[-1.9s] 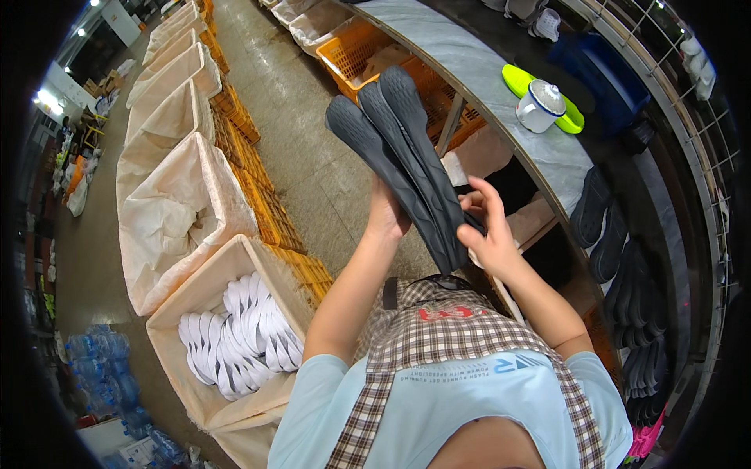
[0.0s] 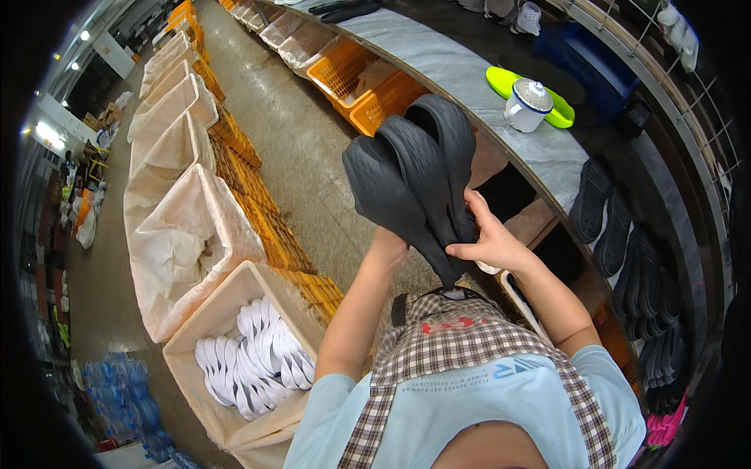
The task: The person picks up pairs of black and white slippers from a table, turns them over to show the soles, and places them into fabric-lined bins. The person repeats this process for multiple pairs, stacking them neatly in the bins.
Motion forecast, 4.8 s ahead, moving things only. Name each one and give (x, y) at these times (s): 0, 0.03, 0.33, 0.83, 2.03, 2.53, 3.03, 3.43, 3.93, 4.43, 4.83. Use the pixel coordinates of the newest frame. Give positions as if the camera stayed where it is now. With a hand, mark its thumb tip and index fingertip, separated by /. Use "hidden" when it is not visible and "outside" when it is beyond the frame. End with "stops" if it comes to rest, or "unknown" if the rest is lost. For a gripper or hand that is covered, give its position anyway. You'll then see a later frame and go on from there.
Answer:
stack of black slipper soles: (417, 182) (418, 181) (463, 211) (443, 215) (431, 235) (440, 224) (461, 219) (548, 213) (645, 223) (631, 226) (640, 220)
left hand: (412, 208)/(420, 187) (412, 207)/(419, 186) (415, 199)/(422, 184) (408, 201)/(423, 189) (422, 232)/(436, 218) (427, 229)/(427, 195) (448, 227)/(433, 177) (538, 234)/(519, 177) (501, 246)/(502, 228) (488, 256)/(489, 249) (485, 254)/(486, 248)
right hand: (449, 252)/(451, 189) (450, 252)/(451, 190) (465, 223)/(464, 184) (494, 218)/(469, 199) (476, 291)/(464, 241) (472, 294)/(469, 237) (472, 284)/(501, 219) (565, 232)/(546, 200) (655, 219)/(644, 218) (640, 222)/(633, 226) (651, 217)/(650, 220)

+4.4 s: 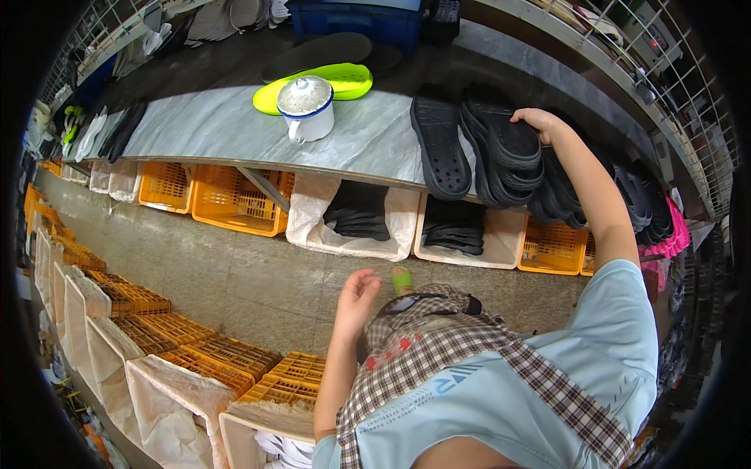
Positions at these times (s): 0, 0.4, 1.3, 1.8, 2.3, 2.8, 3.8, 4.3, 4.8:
stack of black slipper soles: hidden hidden hidden hidden (478, 54) (259, 248) (289, 316) (273, 320) (249, 306)
left hand: (375, 281)/(372, 271) (372, 278)/(370, 269) (356, 271)/(353, 266) (345, 289)/(341, 288) (340, 267)/(337, 259) (257, 263)/(252, 243) (260, 320)/(287, 285) (261, 318)/(280, 290) (278, 315)/(270, 289)
right hand: (512, 119)/(508, 127) (521, 106)/(522, 110) (443, 32)/(451, 35) (457, 33)/(458, 36) (521, 65)/(512, 70) (356, 301)/(342, 232) (280, 302)/(279, 283) (288, 300)/(280, 292) (312, 355)/(275, 298)

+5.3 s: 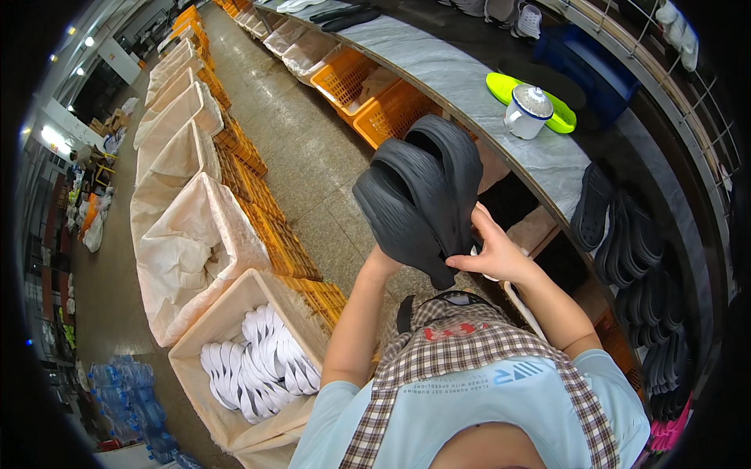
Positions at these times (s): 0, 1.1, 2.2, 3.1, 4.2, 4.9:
stack of black slipper soles: (634, 238) (634, 238) (634, 238) (636, 236) (582, 115) hidden
stack of black slipper soles: (422, 199) (422, 216) (468, 211) (627, 199) (558, 119) hidden
left hand: (423, 230)/(418, 199) (395, 221)/(401, 202) (424, 224)/(443, 224) (603, 187)/(588, 188) (400, 202)/(401, 192) (350, 151)/(348, 158)
right hand: (450, 265)/(451, 205) (473, 237)/(447, 220) (466, 289)/(467, 234) (646, 236)/(645, 230) (511, 107)/(515, 91) (517, 51)/(527, 44)

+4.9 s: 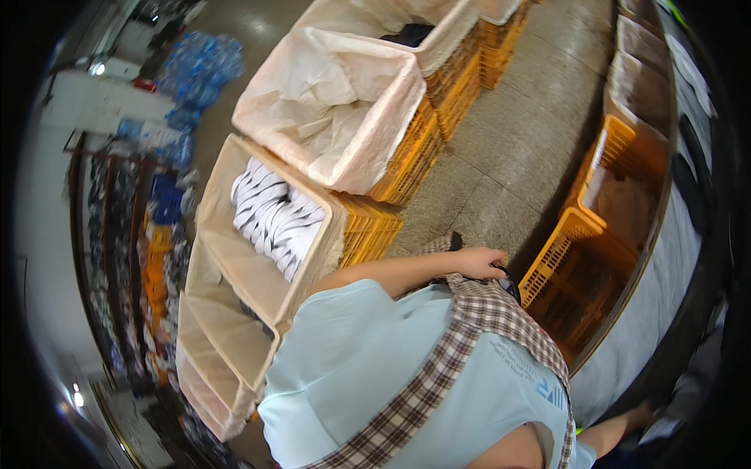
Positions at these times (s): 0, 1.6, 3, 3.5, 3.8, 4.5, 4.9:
stack of white soles with black treads: hidden (644, 376) (650, 270) (628, 157) (587, 144) (552, 157) (554, 158)
left hand: (501, 276)/(500, 264) (524, 222)/(529, 209) (641, 232)/(646, 241) (595, 108)/(624, 129) (567, 95)/(585, 117) (548, 112)/(567, 134) (550, 107)/(570, 132)
right hand: (655, 395)/(660, 406) (631, 390)/(633, 382) (621, 322)/(624, 313) (626, 221)/(653, 223) (614, 180)/(625, 189) (601, 180)/(566, 174) (602, 181)/(569, 174)

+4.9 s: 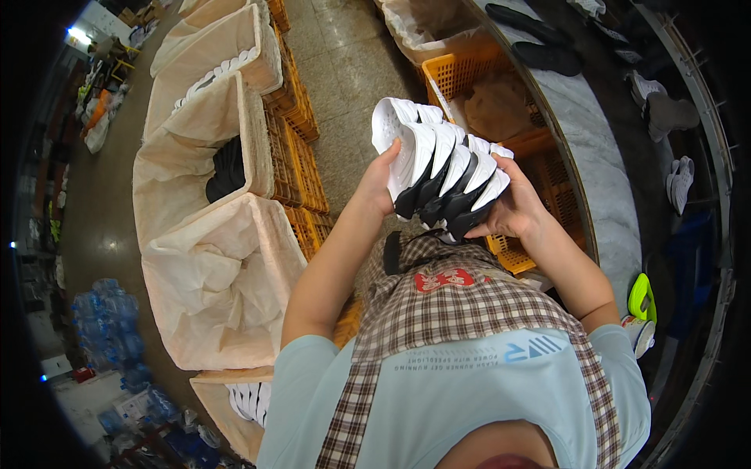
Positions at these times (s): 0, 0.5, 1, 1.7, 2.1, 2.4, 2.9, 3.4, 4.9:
stack of white soles with black treads: (441, 174) (437, 175) (423, 143) (407, 119) (414, 106) (423, 107) (438, 127) (441, 157) (415, 172)
left hand: (399, 136)/(431, 136) (401, 139)/(431, 141) (369, 138)/(389, 130) (357, 112)/(366, 96) (345, 121)/(354, 104) (345, 124)/(353, 106) (349, 138)/(356, 118) (388, 163)/(394, 141) (332, 176)/(372, 138)
right hand: (495, 153)/(461, 171) (489, 155)/(456, 174) (475, 169)/(490, 132) (474, 202)/(493, 124) (469, 190)/(492, 116) (470, 189)/(496, 113) (474, 181)/(493, 113) (506, 126)/(498, 96) (513, 172)/(459, 156)

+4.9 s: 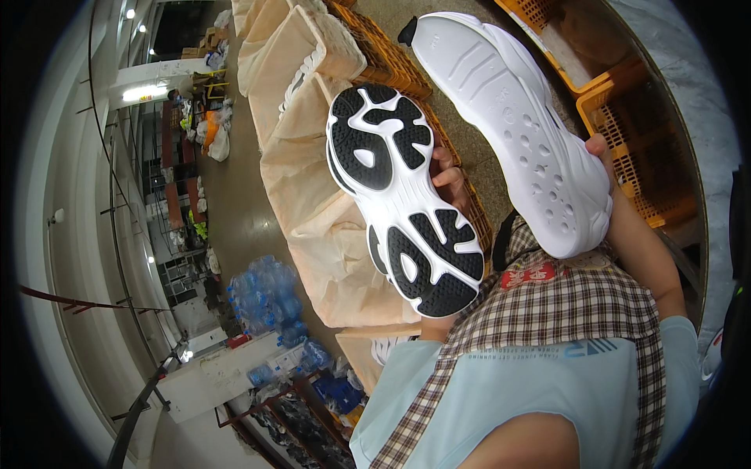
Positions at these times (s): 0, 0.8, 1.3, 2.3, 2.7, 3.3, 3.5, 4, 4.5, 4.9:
stack of white soles with black treads: (469, 170) (466, 169) (459, 189) (465, 269) (410, 378) (423, 385) (425, 390) (428, 384) (427, 367) (430, 364)
left hand: (389, 193)/(418, 145) (399, 190)/(419, 160) (392, 190)/(419, 153) (436, 274)/(420, 256) (400, 400)/(389, 385) (445, 385)/(447, 384) (451, 378)/(450, 379) (448, 396)/(448, 386) (467, 358)/(446, 374) (444, 370)/(434, 374)
right hand: (590, 146)/(527, 132) (593, 151)/(533, 136) (555, 160)/(506, 143) (522, 197)/(486, 206) (410, 327)/(422, 303) (418, 375)/(408, 364) (426, 389)/(418, 372) (434, 369)/(434, 357) (444, 360)/(432, 355) (426, 371)/(418, 361)

